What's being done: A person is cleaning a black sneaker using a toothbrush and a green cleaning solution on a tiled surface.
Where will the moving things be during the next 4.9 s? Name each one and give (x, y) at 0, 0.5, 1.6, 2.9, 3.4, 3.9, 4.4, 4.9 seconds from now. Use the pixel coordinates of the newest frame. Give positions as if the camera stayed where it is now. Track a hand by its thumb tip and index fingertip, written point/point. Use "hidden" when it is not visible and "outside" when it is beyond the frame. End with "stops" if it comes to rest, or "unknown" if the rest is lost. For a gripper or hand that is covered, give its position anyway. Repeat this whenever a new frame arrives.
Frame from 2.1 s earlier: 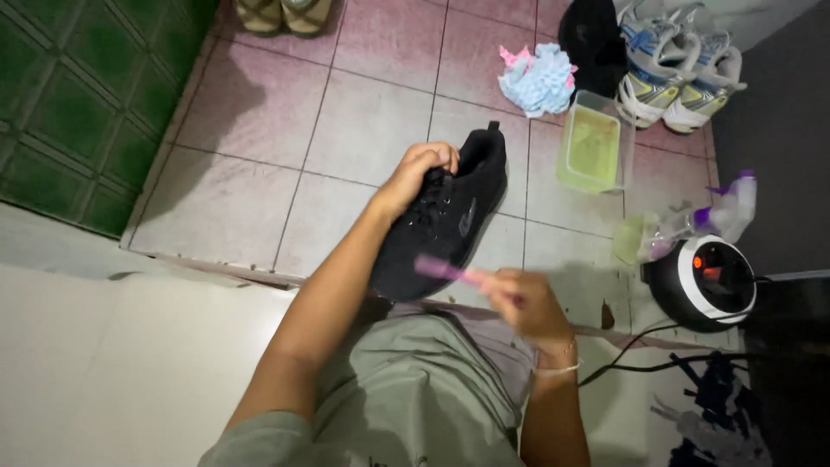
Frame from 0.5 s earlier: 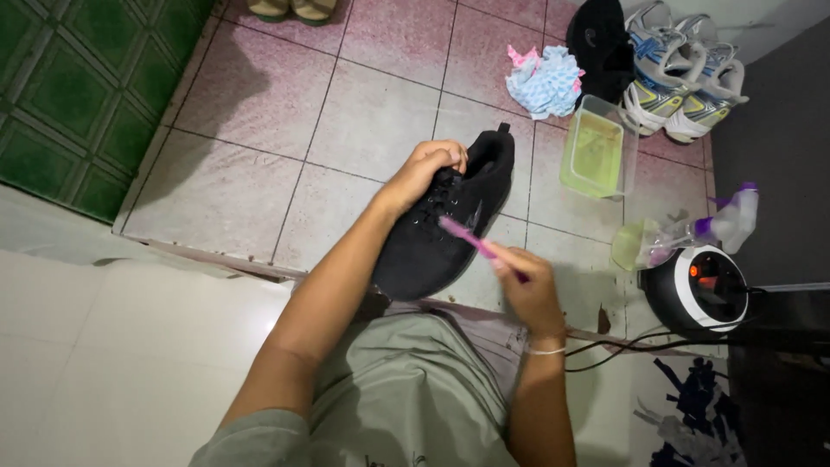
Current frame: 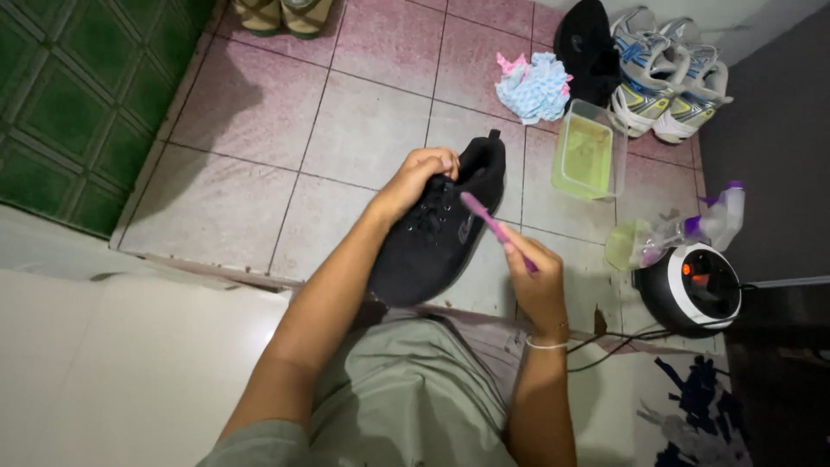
pink toothbrush: (498, 231) (488, 260) (603, 183) (477, 273) (612, 197) (528, 205) (503, 222) (499, 230)
left hand: (450, 167)/(448, 179) (452, 167)/(448, 181) (453, 177)/(442, 188) (443, 161)/(435, 178) stops
right hand: (506, 253)/(497, 234) (500, 268)/(491, 253) (600, 213)/(605, 188) (491, 283)/(479, 272) (609, 218)/(616, 194) (535, 232)/(535, 213) (504, 240)/(500, 223) (509, 253)/(501, 235)

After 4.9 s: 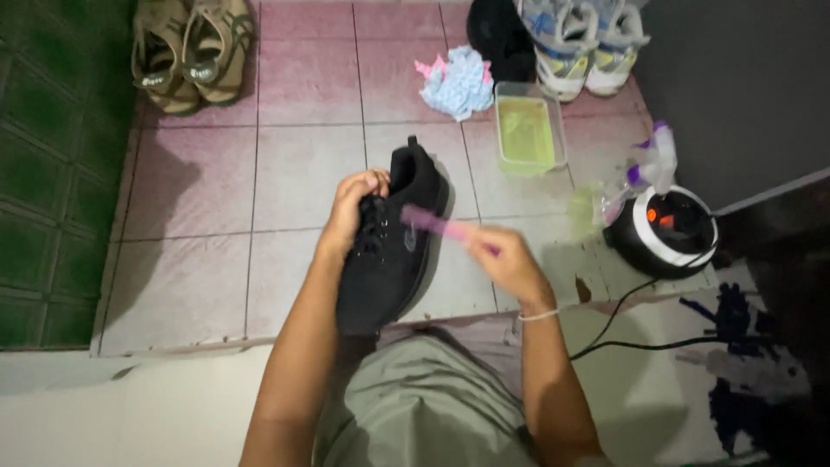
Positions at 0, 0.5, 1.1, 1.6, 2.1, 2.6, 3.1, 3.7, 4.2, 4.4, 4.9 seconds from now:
pink toothbrush: (450, 230) (451, 251) (536, 164) (434, 259) (453, 228) (443, 265) (443, 263) (485, 201) (565, 172) (478, 213) (453, 228)
right hand: (466, 249)/(453, 234) (471, 259)/(459, 244) (528, 197)/(528, 174) (455, 264)/(448, 261) (460, 248)/(449, 235) (463, 270)/(449, 259) (461, 273)/(448, 259) (500, 224)/(494, 208) (562, 198)/(564, 168) (496, 228)/(486, 210) (462, 251)/(456, 253)

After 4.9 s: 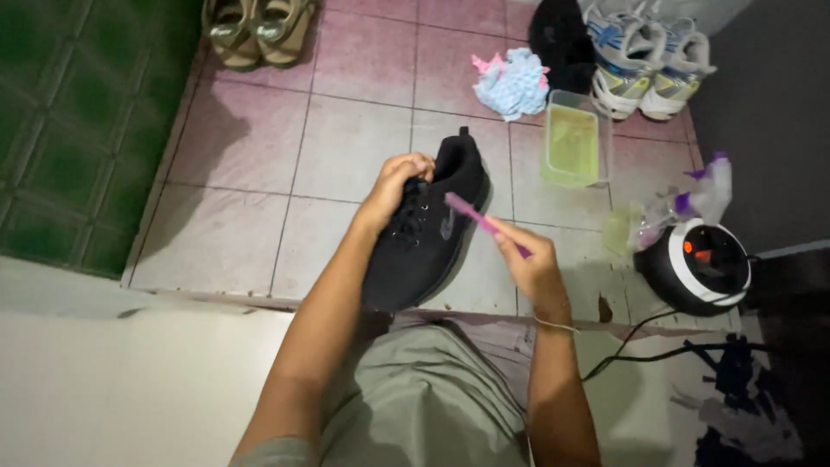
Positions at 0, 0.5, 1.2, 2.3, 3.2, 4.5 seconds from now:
pink toothbrush: (488, 224) (475, 238) (479, 252) (589, 185) (475, 239) (474, 235)
right hand: (492, 249)/(487, 249) (484, 254)/(471, 240) (492, 261)/(479, 246) (584, 209)/(590, 183) (493, 247)/(488, 239) (491, 239)/(481, 224)

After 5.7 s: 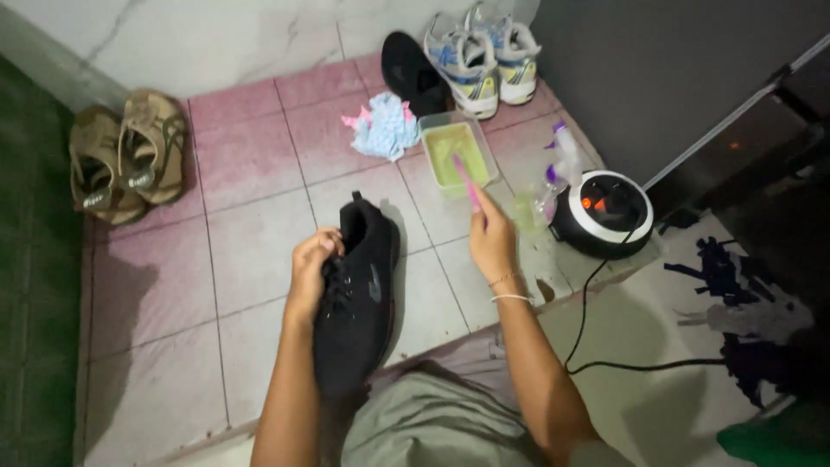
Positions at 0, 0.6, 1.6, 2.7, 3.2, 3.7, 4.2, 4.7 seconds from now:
black sneaker: (355, 294) (369, 277) (345, 264) (356, 270) (375, 280) (378, 287) (381, 275) (366, 264)
pink toothbrush: (469, 185) (475, 189) (422, 232) (481, 185) (406, 254) (386, 264) (353, 293) (348, 319)
left hand: (333, 239)/(332, 257) (397, 333)/(327, 285) (310, 325)/(297, 276) (332, 341)/(299, 277) (354, 334)/(347, 310) (356, 335)/(348, 312) (360, 339)/(303, 291) (374, 330)/(311, 313)
right hand: (479, 211)/(474, 183) (482, 213)/(480, 183) (435, 260)/(420, 240) (492, 210)/(485, 185) (429, 271)/(406, 248) (412, 270)/(393, 259) (382, 306)/(362, 289) (386, 324)/(354, 311)

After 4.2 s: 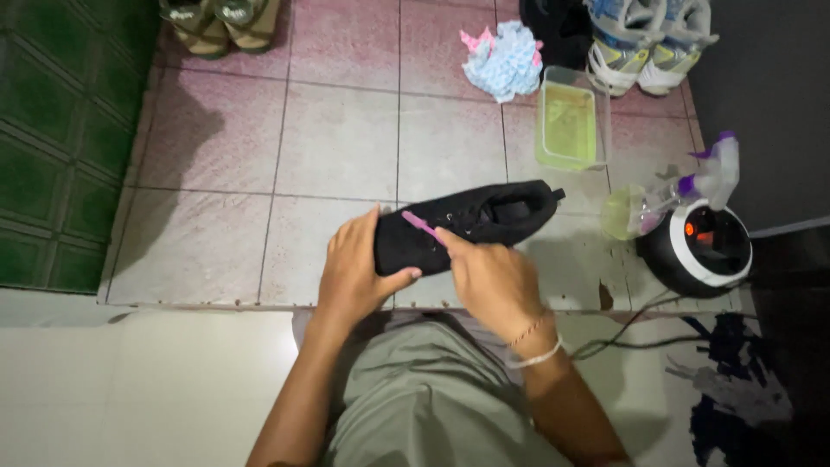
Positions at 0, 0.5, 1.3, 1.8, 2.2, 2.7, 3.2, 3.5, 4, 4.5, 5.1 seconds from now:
black sneaker: (462, 226) (451, 209) (473, 221) (472, 230) (460, 200) (435, 192) (439, 205) (435, 212) (438, 214) (437, 213) (435, 194)
pink toothbrush: (434, 233) (421, 257) (578, 164) (577, 171) (584, 162) (577, 169) (578, 172) (580, 169) (580, 158) (549, 210) (423, 264)
left hand: (416, 279)/(378, 211) (432, 276)/(379, 236) (472, 134)/(509, 134) (479, 160)/(486, 157) (416, 195)/(401, 184) (388, 188)/(365, 154) (388, 206)/(360, 177) (389, 211)/(359, 182) (394, 217)/(361, 186) (392, 210)/(361, 182) (372, 178)/(352, 164)
right hand: (462, 258)/(443, 232) (457, 277)/(429, 251) (574, 190)/(582, 165) (574, 196)/(583, 168) (580, 196)/(590, 168) (574, 199)/(583, 170) (577, 201)/(586, 173) (577, 201)/(587, 173) (573, 184)/(569, 157) (539, 235)/(539, 208) (452, 287)/(440, 266)

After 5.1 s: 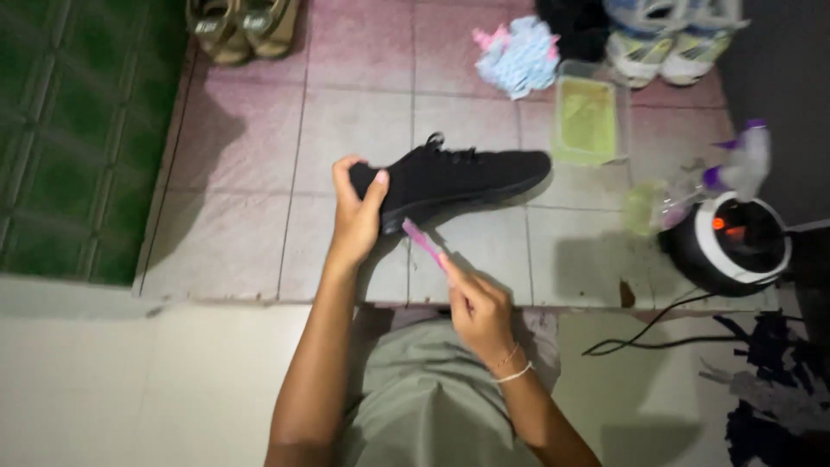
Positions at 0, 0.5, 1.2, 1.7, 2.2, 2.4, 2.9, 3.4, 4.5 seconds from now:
black sneaker: (445, 183) (446, 180) (440, 171) (451, 194) (458, 212) (464, 205) (456, 209) (455, 212) (447, 211)
pink toothbrush: (434, 253) (427, 249) (501, 208) (501, 222) (604, 190) (609, 145) (553, 222) (524, 240) (463, 227)
left hand: (382, 168)/(362, 155) (381, 176)/(362, 163) (378, 169)/(360, 160) (398, 198)/(372, 180) (407, 228)/(383, 202) (411, 225)/(386, 199) (411, 222)/(380, 195) (406, 224)/(374, 195) (371, 201)/(362, 185)
right hand: (463, 275)/(451, 254) (464, 273)/(453, 255) (507, 250)/(502, 224) (522, 250)/(520, 225) (603, 219)/(611, 188) (608, 185)/(613, 141) (565, 253)/(564, 221) (552, 261)/(548, 228) (475, 266)/(465, 240)

